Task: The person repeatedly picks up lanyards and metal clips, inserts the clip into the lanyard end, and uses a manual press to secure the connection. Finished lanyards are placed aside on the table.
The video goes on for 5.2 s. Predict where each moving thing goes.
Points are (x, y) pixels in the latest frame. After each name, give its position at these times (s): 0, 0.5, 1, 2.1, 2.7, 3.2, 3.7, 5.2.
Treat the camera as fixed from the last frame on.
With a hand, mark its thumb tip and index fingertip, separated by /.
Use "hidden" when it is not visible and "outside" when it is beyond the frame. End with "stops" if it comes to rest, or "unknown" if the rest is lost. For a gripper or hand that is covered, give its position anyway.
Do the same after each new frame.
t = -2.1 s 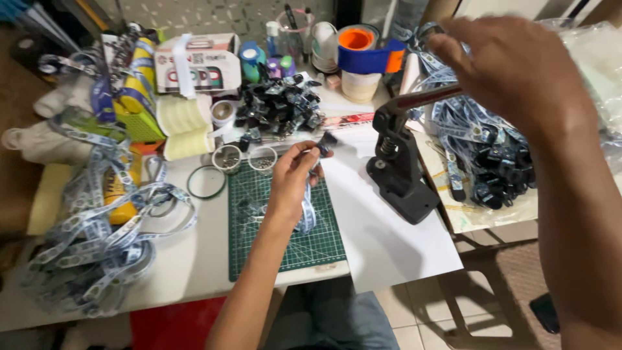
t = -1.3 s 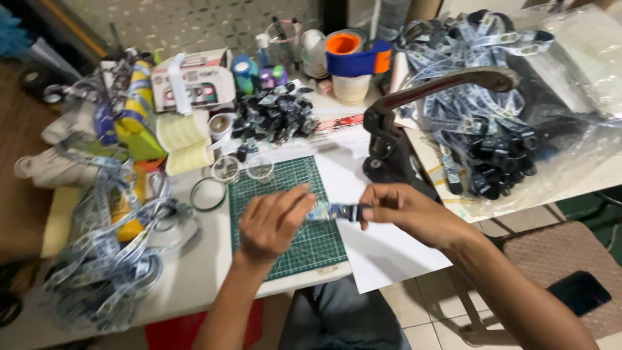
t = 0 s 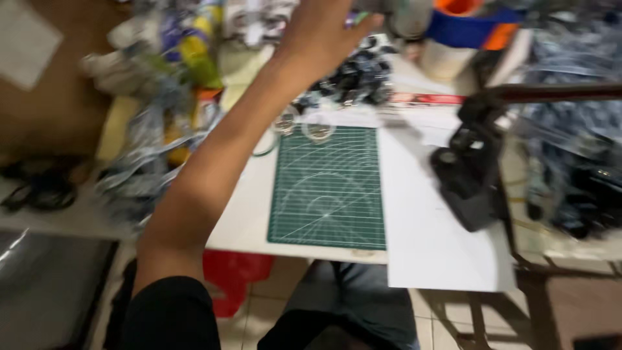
blue printed lanyard with black clip: hidden hidden hidden (207, 154) (167, 127) (143, 18) (326, 170) (328, 180)
small metal rivet: hidden hidden hidden (327, 126) (351, 153) (362, 159) (350, 180) hidden
left hand: (371, 27)/outside (238, 166)/(233, 164) (212, 164)/(206, 165) (207, 149)/(202, 156) (153, 94)/(161, 97) (167, 12)/outside (323, 176)/(327, 168) (381, 208)/(378, 198)

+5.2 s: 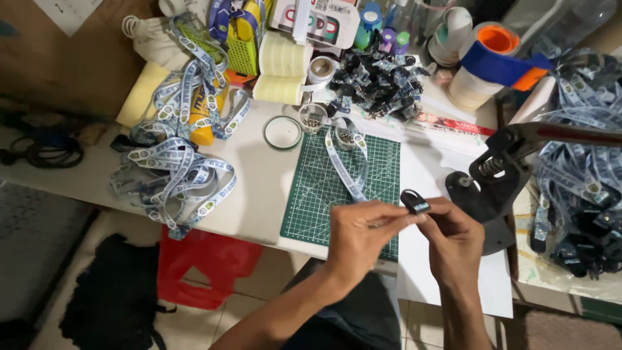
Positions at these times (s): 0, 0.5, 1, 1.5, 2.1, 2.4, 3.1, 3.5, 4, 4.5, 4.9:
blue printed lanyard with black clip: (354, 185) (334, 164) (263, 157) (289, 208) (297, 206) (323, 195) (328, 195) (331, 200) (334, 191) (315, 220) (312, 197)
small metal rivet: hidden hidden hidden hidden (342, 181) (338, 195) (338, 198) hidden hidden hidden hidden
left hand: (409, 220)/(407, 210) (307, 117)/(312, 109) (265, 138)/(261, 123) (289, 193)/(288, 180) (313, 195)/(313, 186) (324, 196)/(320, 176) (335, 203)/(329, 176) (335, 206)/(334, 181) (342, 196)/(329, 168) (406, 218)/(404, 210) (425, 163)/(425, 165)
right hand: (415, 216)/(415, 210) (391, 164)/(386, 155) (319, 116)/(320, 117) (308, 114)/(311, 115) (350, 181)/(345, 176) (348, 196)/(343, 192) (345, 201)/(343, 196) (344, 205)/(342, 197) (356, 201)/(354, 189) (424, 220)/(419, 211) (537, 186)/(527, 183)

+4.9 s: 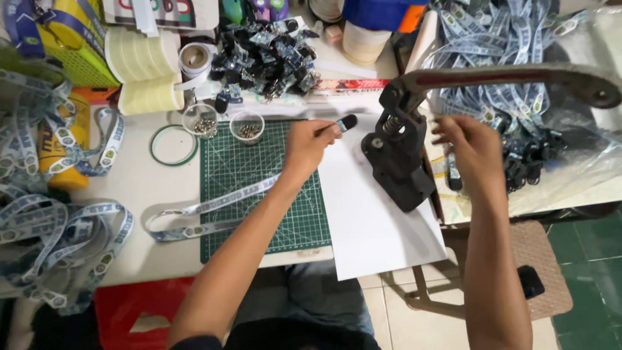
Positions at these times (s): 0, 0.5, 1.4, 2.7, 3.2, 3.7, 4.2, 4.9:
black manual press with lever: (400, 141) (400, 141) (400, 141) (400, 141) (400, 141) (400, 141) (401, 146) (414, 173)
blue printed lanyard with black clip: (233, 199) (249, 185) (262, 176) (265, 174) (263, 174) (264, 175) (259, 177) (277, 168)
left hand: (338, 130)/(340, 131) (377, 128)/(375, 126) (378, 146)/(377, 139) (379, 151)/(384, 143) (383, 154)/(383, 142) (385, 152)/(386, 143) (380, 155)/(382, 146) (463, 122)/(457, 85)
right hand: (441, 125)/(433, 123) (392, 126)/(389, 118) (398, 117)/(394, 116) (394, 99)/(391, 103) (393, 94)/(391, 102) (496, 96)/(512, 96) (497, 128)/(517, 135) (470, 147)/(478, 154)

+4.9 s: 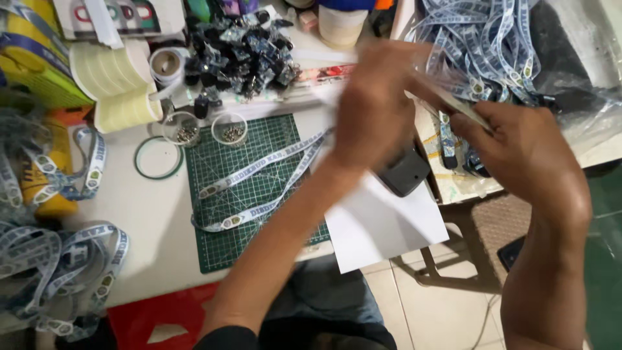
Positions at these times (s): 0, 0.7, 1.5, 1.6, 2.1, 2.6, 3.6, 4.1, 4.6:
black manual press with lever: (404, 156) (387, 120) (394, 118) (394, 119) (392, 120) (383, 124) stops
blue printed lanyard with black clip: (262, 167) (262, 167) (250, 170) (250, 170) (231, 177) (230, 204) outside hidden hidden
left hand: (448, 98)/(438, 59) (542, 185)/(552, 125) (359, 127)/(363, 117) (357, 129)/(363, 125) (308, 102)/(307, 90) (304, 159)/(307, 148) outside (325, 20)/outside (157, 232)/(152, 229)
right hand: (460, 122)/(469, 128) (462, 165)/(474, 154) (474, 36)/(466, 22) (478, 40)/(471, 26) (454, 29)/(460, 21) (461, 38)/outside outside (537, 69)/(548, 70) (370, 155)/(370, 155)

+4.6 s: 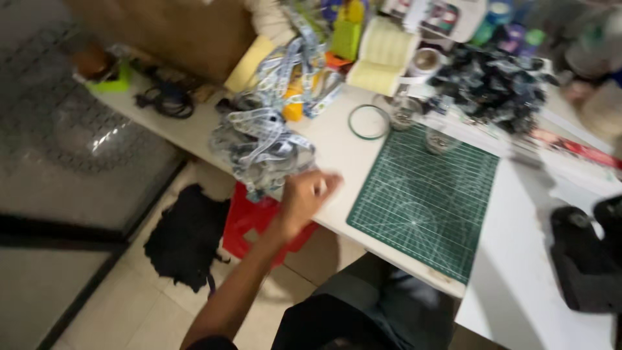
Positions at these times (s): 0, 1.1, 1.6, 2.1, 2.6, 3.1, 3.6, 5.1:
blue printed lanyard with black clip: hidden (226, 109) (234, 102) (258, 79) (375, 206) (374, 205) (381, 201) (398, 212)
small metal rivet: hidden hidden hidden hidden hidden (452, 125) (415, 208) hidden
left hand: (337, 179)/(335, 174) (207, 66)/(200, 65) unknown
right hand: (577, 255)/(571, 255) (435, 205)/(430, 211) (429, 207)/(426, 209) (431, 198)/(428, 195) (441, 139)/(442, 137) (453, 127)/(452, 127) (427, 208)/(421, 202) (415, 197)/(416, 192)

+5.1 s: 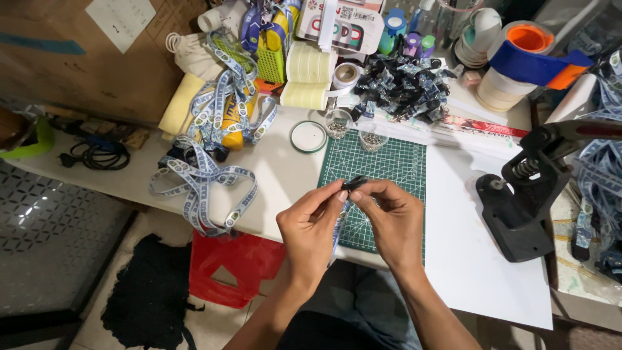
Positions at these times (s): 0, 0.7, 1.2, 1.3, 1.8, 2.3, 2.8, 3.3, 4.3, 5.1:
blue printed lanyard with black clip: (342, 214) (354, 228) (361, 230) (362, 229) (302, 218) (276, 190) (288, 193) (298, 196) (329, 193) (335, 200)
small metal rivet: hidden hidden hidden hidden hidden hidden (340, 116) (327, 191) (333, 200) hidden
left hand: (343, 197)/(341, 181) (354, 213)/(355, 200) (358, 217)/(359, 206) (358, 219)/(359, 208) (283, 199)/(281, 182) (264, 197)/(268, 184) (291, 191)/(284, 168) (307, 196)/(294, 166) (326, 206)/(320, 173) (335, 201)/(324, 157)
right hand: (354, 197)/(355, 192) (365, 211)/(360, 199) (372, 220)/(370, 211) (369, 219)/(368, 211) (343, 132)/(341, 133) (340, 121)/(344, 119) (342, 120)/(343, 116) (336, 192)/(331, 187) (336, 201)/(336, 199) (361, 189)/(352, 188)

